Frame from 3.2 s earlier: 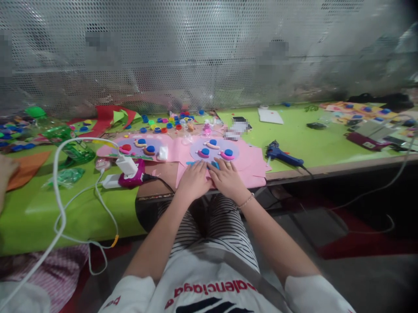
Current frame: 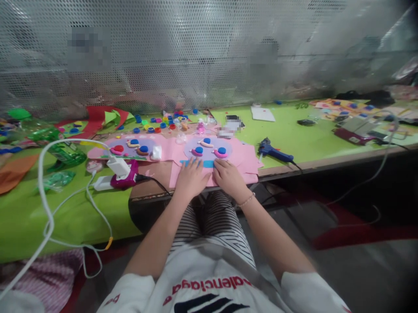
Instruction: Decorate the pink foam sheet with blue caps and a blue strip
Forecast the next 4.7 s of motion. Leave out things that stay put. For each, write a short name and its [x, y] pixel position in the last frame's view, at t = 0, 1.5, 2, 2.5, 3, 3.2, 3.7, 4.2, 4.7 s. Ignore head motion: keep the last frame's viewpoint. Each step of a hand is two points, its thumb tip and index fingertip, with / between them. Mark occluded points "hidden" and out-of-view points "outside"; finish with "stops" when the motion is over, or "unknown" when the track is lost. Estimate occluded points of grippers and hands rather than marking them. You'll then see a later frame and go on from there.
left hand: [209, 174]/[204, 161] [209, 173]/[205, 157] [196, 179]/[190, 165] [195, 178]/[186, 167] [194, 178]/[186, 166] [190, 177]/[183, 164] stops
right hand: [213, 170]/[211, 163] [212, 173]/[209, 168] [216, 178]/[213, 168] [209, 178]/[205, 170] [201, 179]/[197, 170] [197, 178]/[192, 172] [196, 176]/[188, 169] stops

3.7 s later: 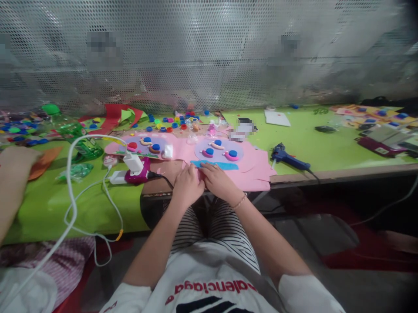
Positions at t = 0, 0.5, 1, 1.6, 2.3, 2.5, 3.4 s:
right hand: [206, 177]/[198, 170] [207, 179]/[197, 169] [204, 178]/[198, 167] [204, 179]/[199, 167] [211, 179]/[206, 167] stops

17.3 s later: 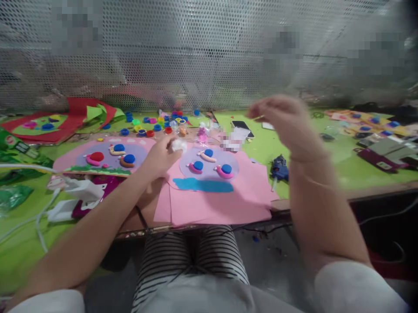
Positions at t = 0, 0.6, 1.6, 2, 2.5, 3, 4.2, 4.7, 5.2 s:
white clay in plastic wrap: [178, 145] [179, 158] [183, 165] [183, 166] [182, 167] [182, 166] [180, 163] [180, 170] [180, 172]
left hand: [181, 151]/[179, 139] [187, 155]/[184, 152] [194, 174]/[182, 163] [197, 175]/[189, 164] [198, 174]/[188, 168] [197, 172]/[187, 166] [195, 176]/[184, 164] [194, 186]/[186, 165] [193, 185]/[190, 170]
right hand: [252, 119]/[244, 118] [250, 137]/[243, 132] [193, 164]/[188, 164] [191, 171]/[185, 165] [192, 170]/[190, 172] [192, 167]/[190, 169] unknown

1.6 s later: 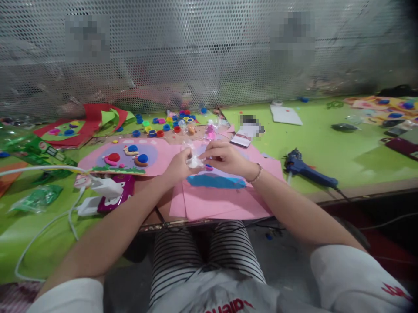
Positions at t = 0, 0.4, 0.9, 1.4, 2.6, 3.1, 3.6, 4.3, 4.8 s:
left hand: [205, 171]/[193, 161] [208, 171]/[200, 161] [209, 171]/[199, 165] [208, 169]/[198, 163] [207, 172]/[195, 161] [207, 182]/[198, 162] [206, 181]/[202, 167] [206, 177]/[200, 165] [201, 169]/[197, 161]

